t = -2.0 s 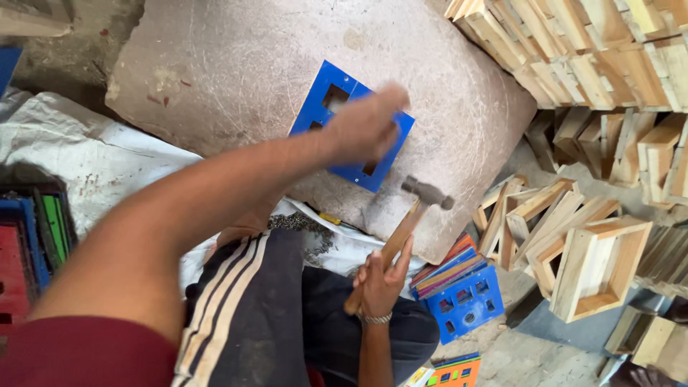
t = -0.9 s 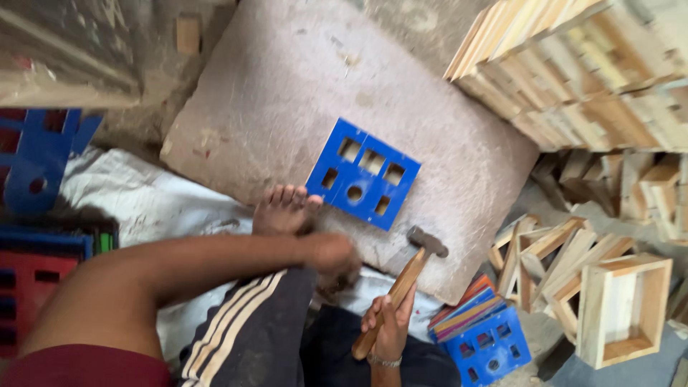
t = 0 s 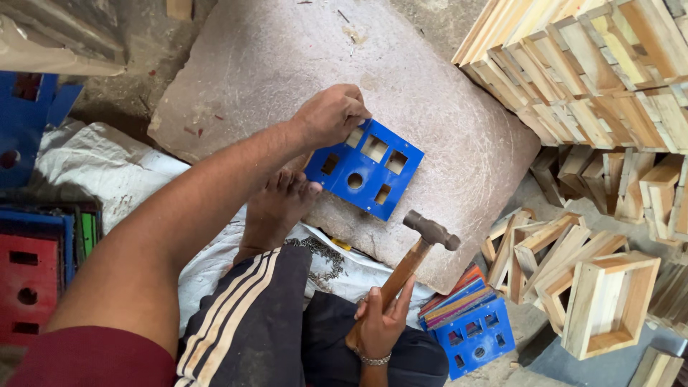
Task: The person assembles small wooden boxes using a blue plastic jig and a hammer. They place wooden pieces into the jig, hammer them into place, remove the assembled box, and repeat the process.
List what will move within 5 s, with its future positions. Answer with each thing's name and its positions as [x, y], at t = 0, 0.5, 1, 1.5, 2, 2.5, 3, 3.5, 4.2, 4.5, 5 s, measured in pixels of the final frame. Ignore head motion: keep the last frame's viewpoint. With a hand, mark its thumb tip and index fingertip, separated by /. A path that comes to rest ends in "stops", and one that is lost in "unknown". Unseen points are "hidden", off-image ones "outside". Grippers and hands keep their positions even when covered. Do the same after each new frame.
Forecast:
ball-peen hammer with wooden handle: [403, 271] [390, 194] [380, 160] [393, 168] [563, 257] [411, 174] [420, 267] [413, 267] [411, 275] [411, 278] [401, 262]
wooden box with blue cover plate: [364, 168] [364, 168] [364, 168] [364, 168] [364, 168] [364, 168] [369, 169] [414, 167] [352, 122] [368, 118] [398, 115]
left hand: [361, 116]/[364, 119] [357, 119]/[369, 98] [356, 116]/[358, 84] [356, 117]/[354, 84] [344, 108]/[350, 84] [343, 106]/[347, 88] [312, 161]/[340, 159] [369, 192]/[375, 192] [328, 135]/[302, 110] [337, 119]/[324, 105] [359, 129]/[360, 90]
right hand: [374, 290]/[410, 273] [365, 233]/[392, 209] [363, 206]/[386, 175] [369, 205]/[394, 177] [437, 245]/[487, 251] [372, 202]/[403, 181] [393, 285]/[426, 268] [387, 282]/[422, 270] [387, 286]/[422, 274] [386, 288]/[420, 276] [379, 284]/[413, 263]

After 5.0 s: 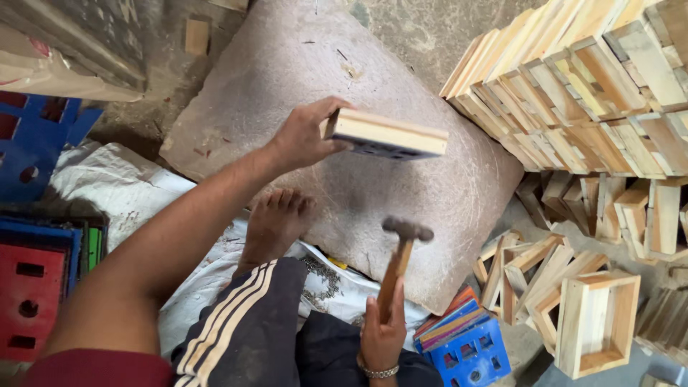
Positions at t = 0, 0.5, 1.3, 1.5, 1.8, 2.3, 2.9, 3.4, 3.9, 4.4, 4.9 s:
ball-peen hammer with wooden handle: [393, 274] [382, 174] [380, 272] [376, 269] [360, 271] [387, 249] [362, 272] [381, 285] [391, 279] [456, 209] [387, 275]
wooden box with blue cover plate: [387, 135] [388, 125] outside outside outside outside outside outside outside hidden hidden
open wooden box: [598, 322] [598, 322] [598, 322] [598, 322] [598, 322] [628, 337] [368, 155] [366, 178] [404, 155] [405, 152] [391, 144]
left hand: [350, 148]/[351, 114] [350, 143]/[349, 111] outside outside [378, 170]/[374, 166] [570, 320]/[568, 318] [330, 194]/[332, 182] [372, 142]/[373, 129] [382, 139]/[382, 132] [381, 141]/[379, 132] [352, 145]/[350, 118]
right hand: [372, 296]/[405, 275] [359, 221]/[382, 193] [357, 297]/[389, 280] [353, 295]/[385, 277] [349, 292]/[375, 268] [347, 301]/[369, 281] [354, 293]/[375, 272] [370, 303]/[393, 278] [376, 295]/[411, 271] [422, 241]/[462, 218] [364, 303]/[397, 274]

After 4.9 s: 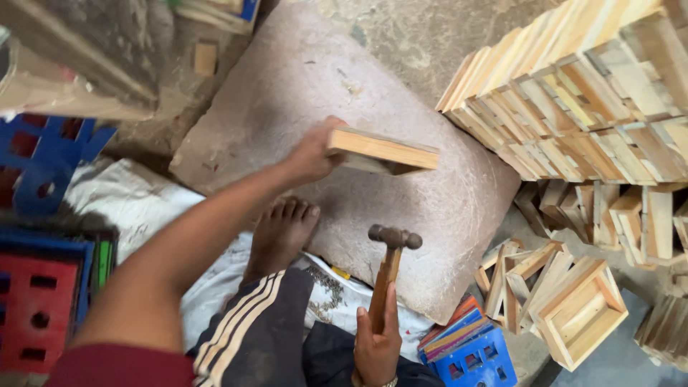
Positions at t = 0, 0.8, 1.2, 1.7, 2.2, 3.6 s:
ball-peen hammer with wooden handle: [385, 282] [411, 258] [392, 307] stops
open wooden box: [384, 153] [415, 182] [371, 190] [362, 191] [378, 202] [365, 196]
blue plastic plate with cutouts: hidden hidden hidden [495, 370] [483, 355] [368, 192]
left hand: [348, 155]/[346, 129] [366, 174]/[368, 158] [357, 185]/[325, 169] [335, 226]/[351, 223] [360, 226]/[360, 212] [338, 153]/[346, 140]
right hand: [362, 308]/[394, 280] [380, 281]/[417, 264] [378, 311]/[410, 302] [462, 350]/[469, 363] [441, 353]/[443, 359] [369, 246]/[384, 229]

